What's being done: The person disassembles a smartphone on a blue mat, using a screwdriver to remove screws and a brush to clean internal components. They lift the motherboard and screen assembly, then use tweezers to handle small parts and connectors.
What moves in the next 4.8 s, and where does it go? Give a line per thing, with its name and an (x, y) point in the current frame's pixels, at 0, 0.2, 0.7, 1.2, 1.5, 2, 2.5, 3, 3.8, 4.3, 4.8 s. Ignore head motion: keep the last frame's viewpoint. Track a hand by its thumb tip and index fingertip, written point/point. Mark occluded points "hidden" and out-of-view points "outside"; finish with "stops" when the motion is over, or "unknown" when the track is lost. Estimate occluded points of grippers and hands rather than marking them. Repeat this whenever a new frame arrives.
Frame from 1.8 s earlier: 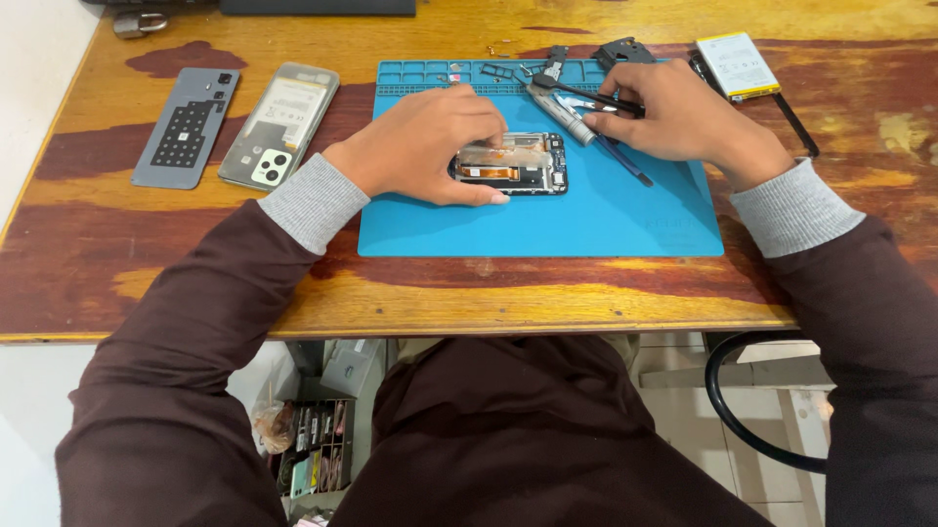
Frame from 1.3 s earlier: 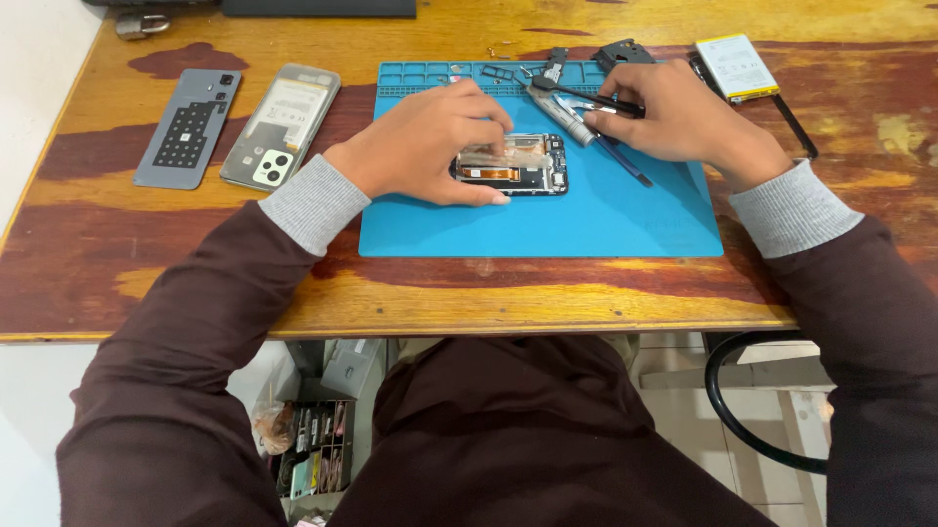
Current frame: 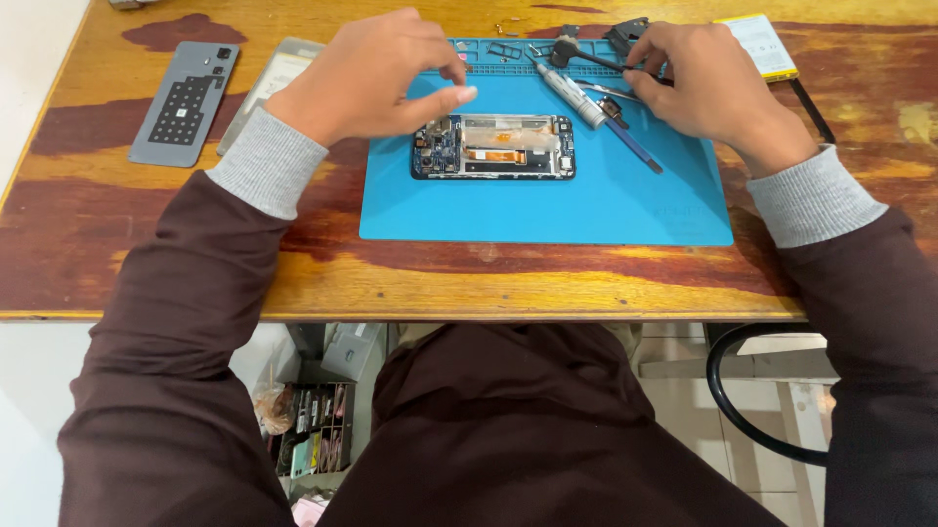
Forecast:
opened smartphone chassis: (492, 148) (492, 148) (492, 148) (492, 148) (492, 148) (492, 148) (492, 148) (519, 156) (501, 160) stops
silver precision screwdriver: (570, 94) (570, 94) (570, 94) (577, 91) (575, 93) (588, 88) (571, 101) stops
blue-handled metal tweezers: (624, 136) (624, 136) (624, 136) (624, 136) (624, 136) (624, 136) (624, 136) (606, 103) (598, 97) (599, 95) (586, 104)
left hand: (467, 97)/(453, 81) (477, 126)/(461, 103) (493, 158)/(477, 124) (512, 197)/(524, 148) (525, 205)/(529, 167) (533, 204)/(533, 163) (527, 203)/(529, 165) (525, 196)/(513, 165) (515, 192)/(504, 161) stops
right hand: (635, 80)/(637, 61) (631, 85)/(636, 68) (630, 85)/(634, 69) (599, 113)/(621, 97) (603, 119)/(618, 100) (615, 111)/(630, 88) (636, 79)/(649, 76) (620, 126)/(624, 100) (629, 92)/(606, 97) (634, 96)/(602, 103) (589, 120)/(581, 114)

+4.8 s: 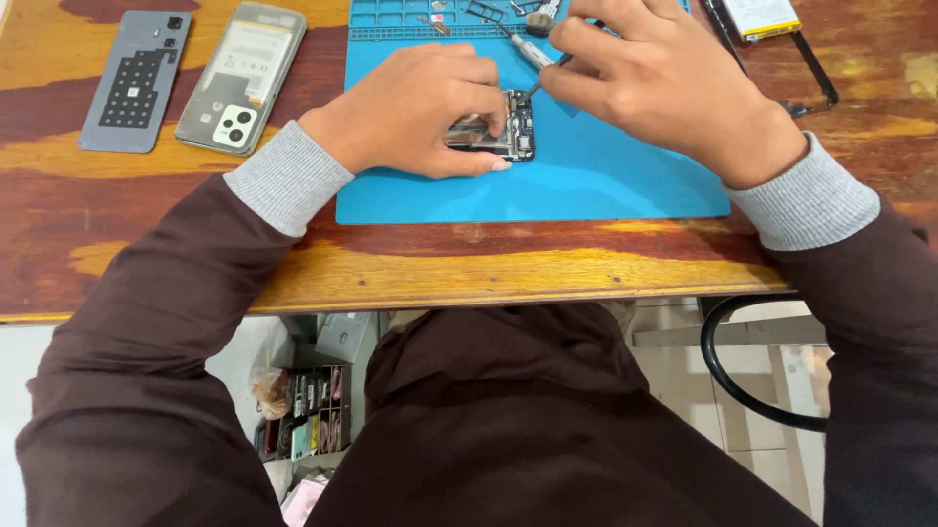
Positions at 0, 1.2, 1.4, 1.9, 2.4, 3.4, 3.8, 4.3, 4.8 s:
blue-handled metal tweezers: (560, 64) (566, 76) (568, 73) (580, 65) (583, 67) (580, 71) (575, 70) (581, 66) (585, 63)
left hand: (497, 165)/(483, 131) (494, 165)/(483, 131) (496, 165)/(482, 130) (505, 149)/(494, 123) (501, 88)/(491, 77) (496, 68)/(486, 61) (502, 83)/(491, 72) (511, 106)/(511, 95) (504, 89)/(493, 82)
right hand: (571, 83)/(563, 77) (567, 81)/(591, 75) (570, 83)/(592, 73) (569, 84)/(585, 67) (576, 86)/(585, 69) (569, 90)/(580, 71) (569, 86)/(581, 69) (580, 82)/(587, 67) (584, 77)/(595, 60)

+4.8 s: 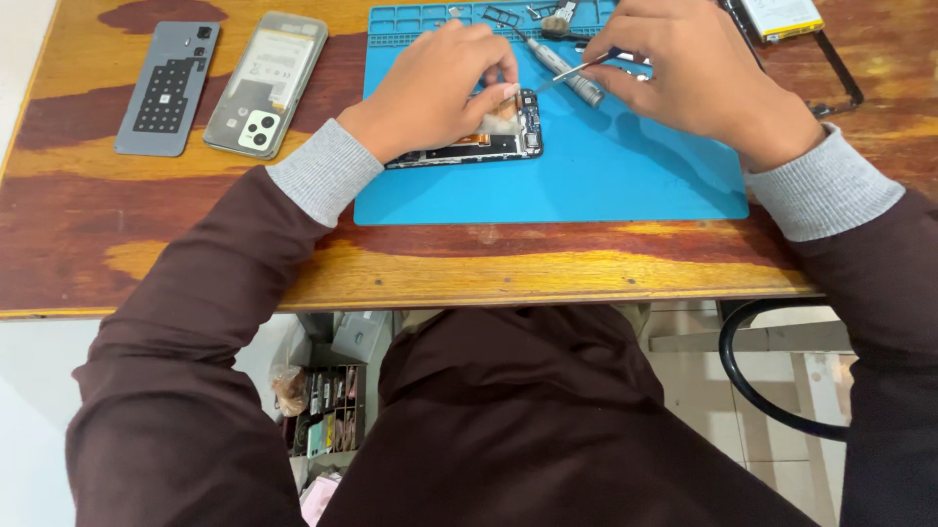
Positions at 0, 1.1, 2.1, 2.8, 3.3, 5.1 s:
opened smartphone chassis: (469, 142) (469, 142) (468, 127) (500, 162) (497, 157) (494, 132)
blue-handled metal tweezers: (591, 64) (581, 69) (623, 46) (696, 75) stops
left hand: (511, 91)/(501, 84) (434, 46)/(414, 25) (481, 171)/(473, 141) (508, 218)/(516, 58) (428, 196)/(435, 104) (489, 142)/(468, 31)
right hand: (591, 79)/(601, 62) (599, 74)/(601, 53) (629, 47)/(631, 28) (565, 143)/(564, 124) (566, 130)/(566, 112) (615, 34)/(629, 44)

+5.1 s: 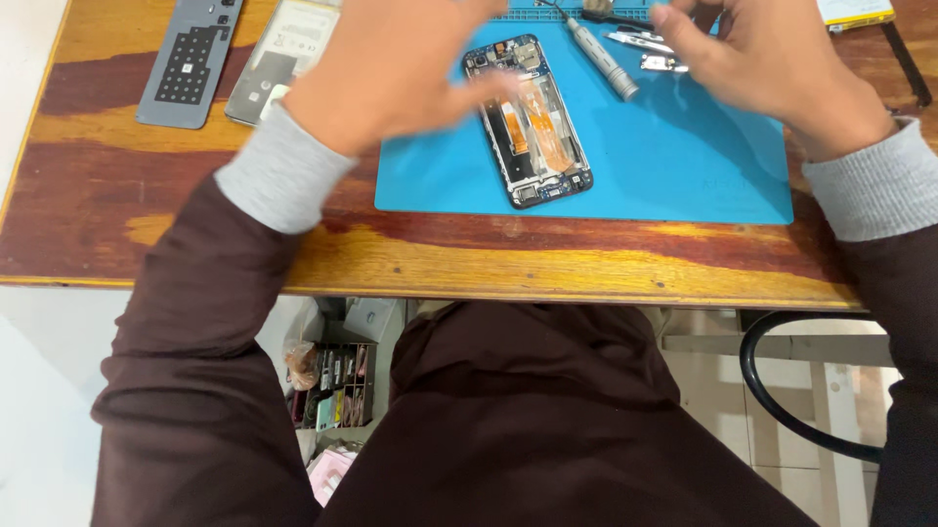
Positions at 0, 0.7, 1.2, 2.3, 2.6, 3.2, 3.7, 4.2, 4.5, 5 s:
opened smartphone chassis: (528, 122) (510, 152) (501, 156) stops
blue-handled metal tweezers: (645, 37) (645, 37) (651, 35) (632, 79) (634, 77) (638, 83) stops
small dark circuit board: (551, 187) (509, 225) (497, 225) stops
left hand: (522, 132)/(507, 12) (474, 230)/(539, 75) (502, 211)/(529, 85) (499, 214)/(543, 102) (500, 215)/(542, 104) (501, 217)/(533, 99) (501, 217)/(535, 97) (502, 217)/(538, 93) (512, 211)/(555, 82) (520, 181)/(533, 167)
right hand: (665, 20)/(678, 31) (653, 62)/(656, 48) (659, 34)/(669, 23) (599, 89)/(612, 69) (600, 85)/(610, 66) (599, 103)/(611, 80) (602, 105)/(613, 85) stops

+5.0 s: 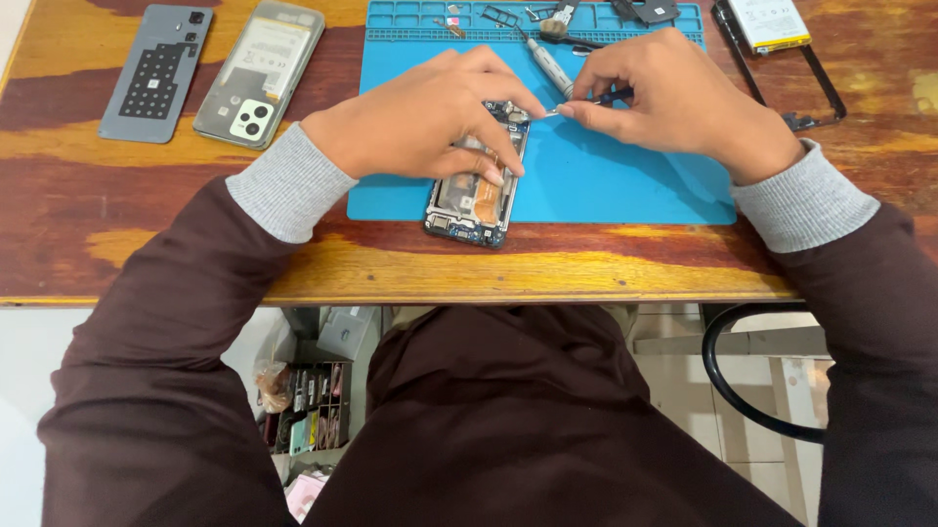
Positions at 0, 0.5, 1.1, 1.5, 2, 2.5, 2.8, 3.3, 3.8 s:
blue-handled metal tweezers: (602, 98) (604, 98) (604, 96) (602, 98) (606, 97) (607, 95) (608, 97) (558, 159) (550, 142)
left hand: (494, 189)/(507, 175) (501, 169)/(503, 160) (497, 115)/(500, 107) (497, 114)/(514, 84) (503, 114)/(498, 103) (513, 111)/(506, 101) (510, 103)/(504, 98) (487, 125)/(481, 78) (480, 158)/(490, 91)
right hand: (570, 117)/(580, 100) (568, 119)/(581, 101) (571, 115)/(584, 99) (572, 116)/(585, 99) (575, 114)/(588, 97) (575, 116)/(590, 99) (576, 117)/(591, 101) (538, 176)/(511, 154) (530, 165)/(517, 146)

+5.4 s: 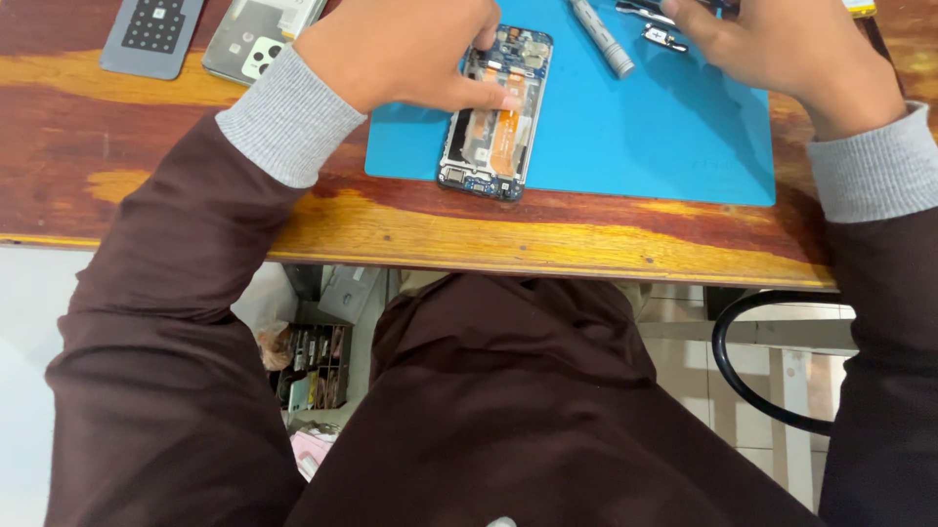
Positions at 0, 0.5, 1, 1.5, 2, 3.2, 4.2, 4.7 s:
opened smartphone chassis: (495, 113) (488, 116) (499, 103) (510, 91) (514, 91) (520, 91) (523, 84) (523, 84)
blue-handled metal tweezers: (677, 18) (594, 39) (631, 22) (621, 40) (637, 55) (629, 56) (636, 29) (680, 51)
small dark circuit board: (491, 186) (503, 181) (527, 153) (552, 123) (557, 122) (562, 116) (592, 63) (584, 92)
left hand: (507, 103)/(472, 40) (479, 201)/(536, 74) unknown
right hand: (675, 7)/(691, 1) (658, 4)/(651, 18) (659, 14)/(639, 25) (622, 48)/(614, 52) (647, 17)/(636, 52) (640, 24)/(624, 46) outside/(651, 36) (607, 93)/(614, 73)

